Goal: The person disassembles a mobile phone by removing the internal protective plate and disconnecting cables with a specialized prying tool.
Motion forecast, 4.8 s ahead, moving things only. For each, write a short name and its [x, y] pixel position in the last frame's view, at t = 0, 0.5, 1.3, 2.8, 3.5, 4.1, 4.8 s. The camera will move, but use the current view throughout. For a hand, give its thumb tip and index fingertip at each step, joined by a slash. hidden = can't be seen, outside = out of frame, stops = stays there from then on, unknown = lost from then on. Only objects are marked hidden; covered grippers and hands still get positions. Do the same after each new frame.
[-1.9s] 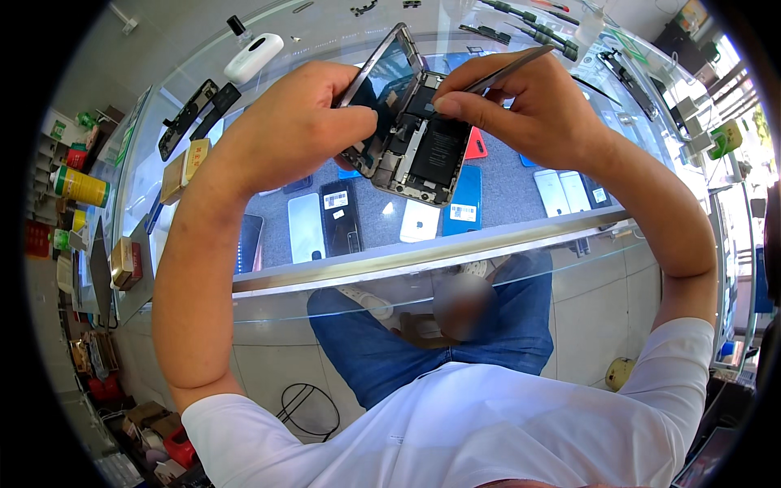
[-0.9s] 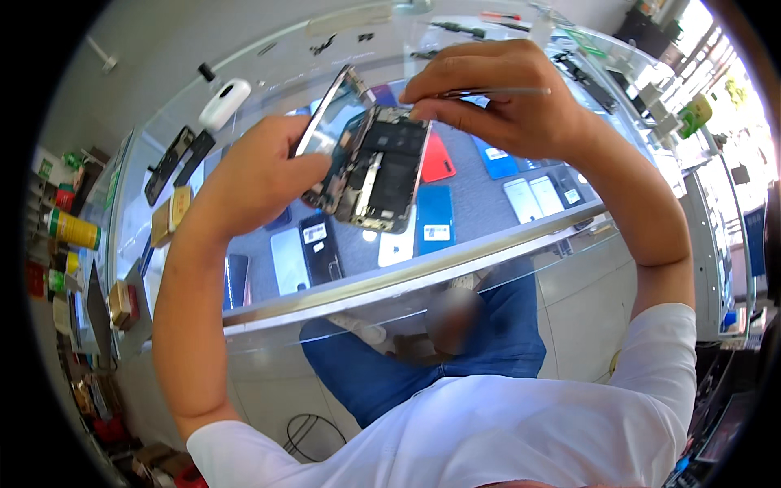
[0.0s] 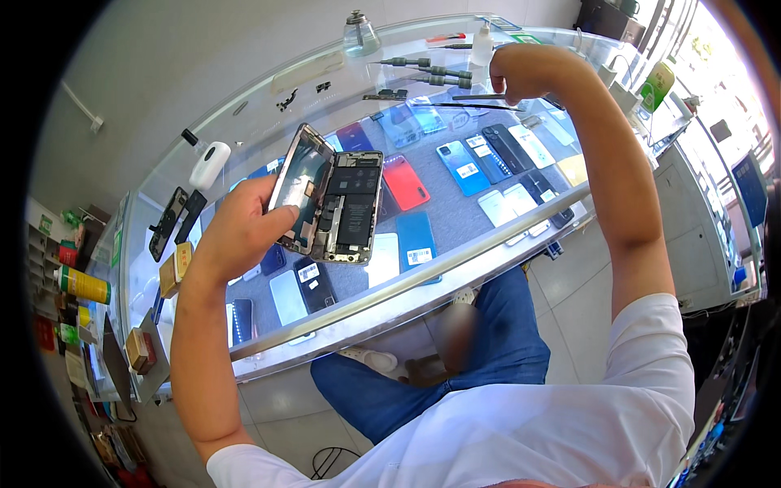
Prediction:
flat metal prying tool: [478, 96] [436, 120] stops
gray precision screwdriver: [444, 82] [434, 81] [424, 116] [336, 149] [336, 152] [336, 155] [325, 165]
left hand: [288, 214]/[303, 205] [298, 209]/[307, 209] [304, 203]/[313, 202] [300, 207]/[309, 207] stops
right hand: [512, 94]/[508, 88] [459, 75]/[447, 66] [397, 69]/[391, 45] [317, 126]/[316, 117] [315, 135]/[315, 124] [314, 136]/[316, 126] [331, 157]/[307, 143]

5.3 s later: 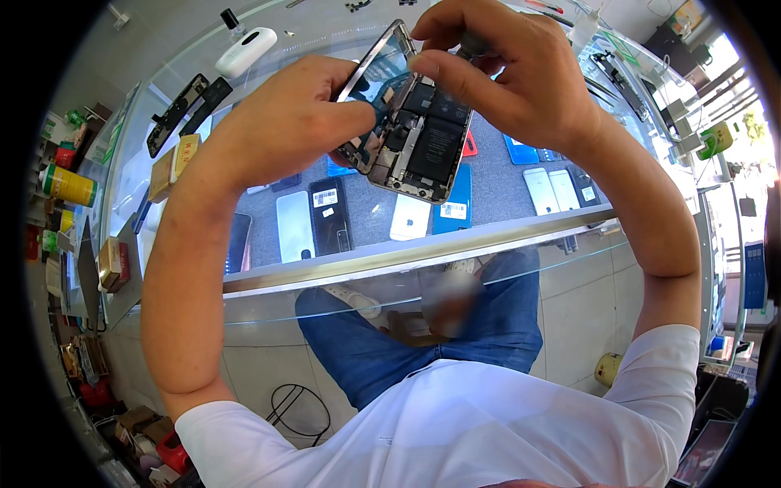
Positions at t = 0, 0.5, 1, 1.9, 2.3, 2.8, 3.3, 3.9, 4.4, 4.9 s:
gray precision screwdriver: [467, 49] [490, 31] [550, 66] [558, 92] [558, 63] [435, 99] [452, 86] [574, 80] [567, 100] [570, 108]
left hand: [366, 113]/[374, 118] [369, 116]/[369, 120] [349, 121]/[362, 120] [367, 117]/[370, 122] [370, 117]/[382, 118] [376, 115]/[383, 122] [375, 114]/[380, 122] [363, 117]/[366, 124] stops
right hand: [440, 59]/[433, 34] outside [555, 68]/[535, 47] [563, 98]/[529, 68] [567, 63]/[552, 42] [422, 87]/[407, 77] [452, 60]/[435, 51] [582, 82]/[575, 75] [570, 102]/[547, 83] [579, 103]/[551, 84]

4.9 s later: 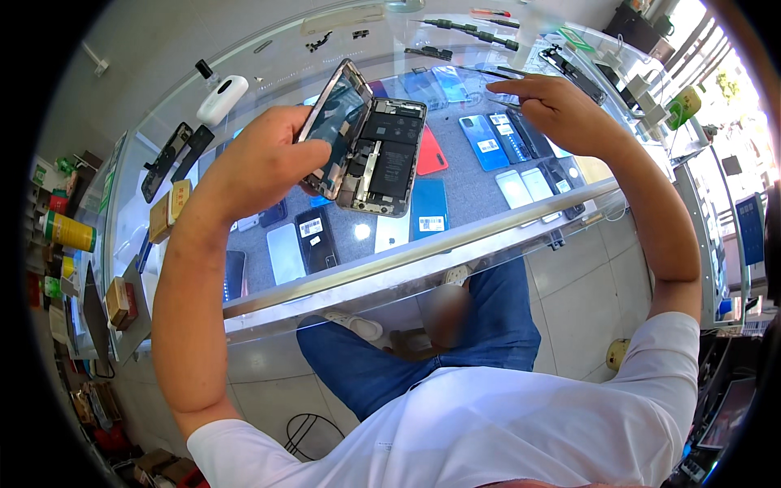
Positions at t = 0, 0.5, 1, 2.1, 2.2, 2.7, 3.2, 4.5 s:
opened smartphone: [366, 144] [365, 143] [355, 153] [341, 139] [347, 135] [337, 137] [348, 142] [360, 145]
gray precision screwdriver: [522, 107] [498, 55] [383, 135] [401, 34] [409, 28] [423, 18] outside [628, 115]
left hand: [329, 149]/[334, 153] [336, 141]/[340, 149] [337, 147]/[341, 150] [301, 149]/[322, 134] [301, 148]/[324, 138] [292, 147]/[312, 132] [309, 149]/[329, 146] [320, 149]/[333, 153]
right hand: [529, 101]/[501, 88] [498, 51]/[493, 42] [355, 121]/[348, 97] [370, 51]/[373, 38] [377, 40]/[380, 32] [405, 10]/[403, 16] outside [623, 114]/[622, 107]

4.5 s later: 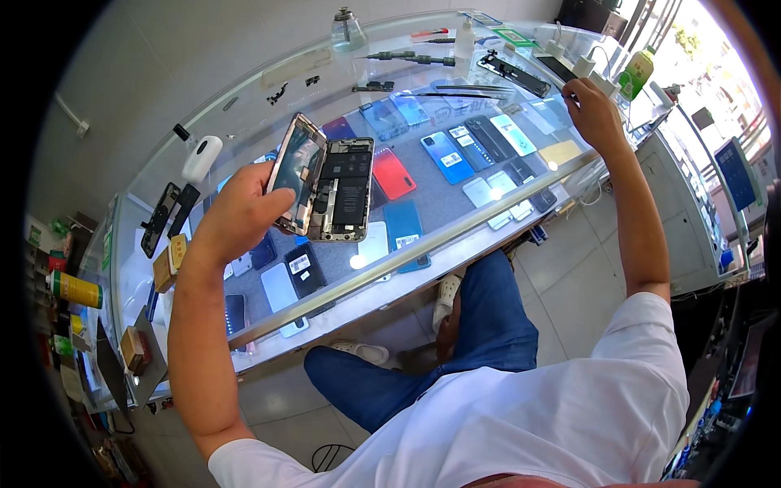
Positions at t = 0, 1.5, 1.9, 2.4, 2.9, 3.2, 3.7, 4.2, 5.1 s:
opened smartphone: [322, 183] [325, 181] [327, 181] [328, 180] [325, 180] [327, 182] [326, 184] [321, 192] [322, 202]
gray precision screwdriver: [390, 55] [390, 55] [387, 56] [383, 56] [378, 89] [370, 103] [305, 142] [316, 159] [301, 185]
left hand: [289, 192]/[301, 193] [295, 193]/[299, 200] [293, 194]/[300, 200] [296, 192]/[305, 194] [297, 191]/[304, 193] [296, 192]/[306, 190] [302, 189]/[312, 187] [305, 187]/[310, 186] [311, 176]/[312, 181]
right hand: [570, 98]/[568, 92] [413, 46]/[411, 43] [402, 53]/[397, 50] [406, 53]/[386, 45] [412, 83]/[388, 76] [408, 88]/[386, 77] [319, 100]/[316, 87] [318, 165]/[299, 138] [303, 202]/[277, 184]

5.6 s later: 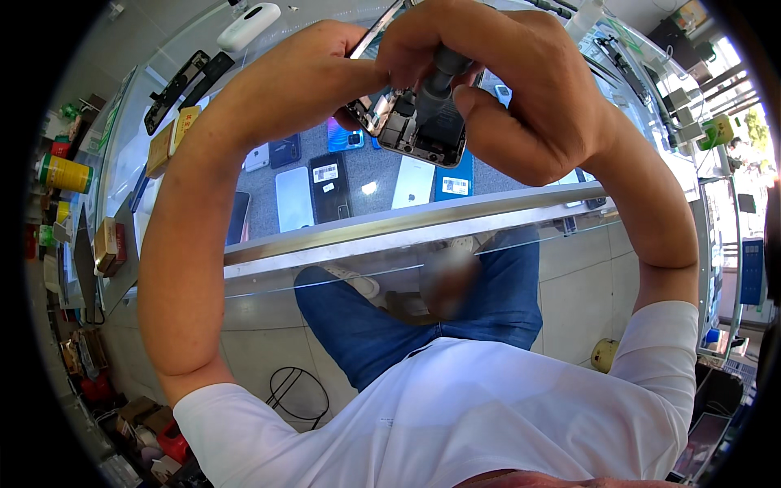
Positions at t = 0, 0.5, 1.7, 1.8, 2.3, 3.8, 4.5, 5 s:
opened smartphone: [403, 100] [408, 104] [412, 84] [413, 83] [414, 85] [396, 94] [392, 97] [414, 87]
gray precision screwdriver: [438, 83] [457, 52] [583, 74] [583, 74] [585, 78] hidden hidden hidden
left hand: [403, 76]/[390, 81] [387, 72]/[387, 84] [363, 80]/[371, 88] [364, 81]/[373, 88] [367, 83]/[378, 89] [381, 81]/[393, 88] stops
right hand: [428, 93]/[423, 56] [428, 74]/[425, 44] [586, 80]/[561, 57] [586, 81]/[560, 58] [596, 92]/[559, 60] [428, 110]/[418, 100] [427, 109]/[424, 96] [462, 92]/[445, 80]

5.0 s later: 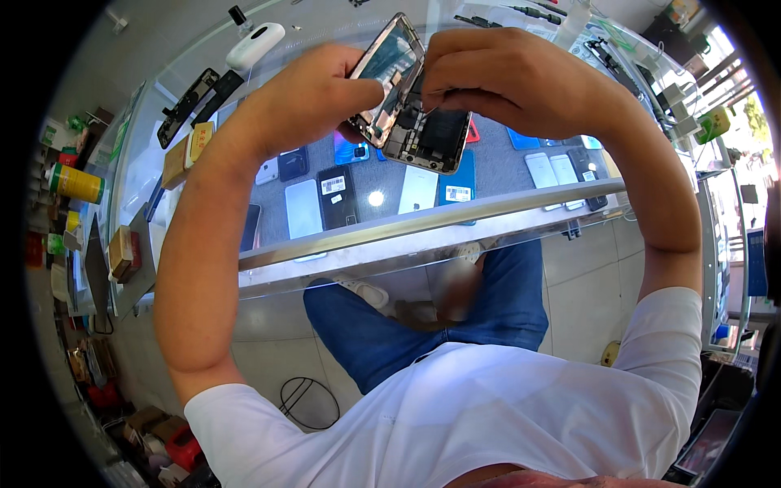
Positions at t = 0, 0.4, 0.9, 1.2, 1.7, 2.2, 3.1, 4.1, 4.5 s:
opened smartphone: [410, 102] [415, 99] [411, 100] [409, 99] [411, 99] [413, 100] [398, 126] [387, 127] [385, 132]
gray precision screwdriver: hidden hidden [564, 153] [547, 143] [557, 86] [561, 48] [517, 146] [435, 129] [421, 117]
narrow metal protective plate: [415, 132] [528, 83] [511, 92] [504, 81] hidden hidden hidden hidden hidden
left hand: [378, 99]/[392, 103] [371, 102]/[381, 102] [365, 104]/[375, 108] [369, 104]/[379, 108] [370, 97]/[374, 105] [371, 103]/[382, 104] [366, 93]/[380, 73] [376, 96]/[388, 89] [378, 98]/[391, 89]
right hand: [452, 105]/[437, 95] [530, 100]/[527, 98] [527, 119]/[516, 106] [517, 109]/[507, 98] [547, 29]/[534, 9] [532, 41]/[523, 29] [495, 145]/[492, 132] [419, 138]/[423, 137] [417, 141]/[424, 142]

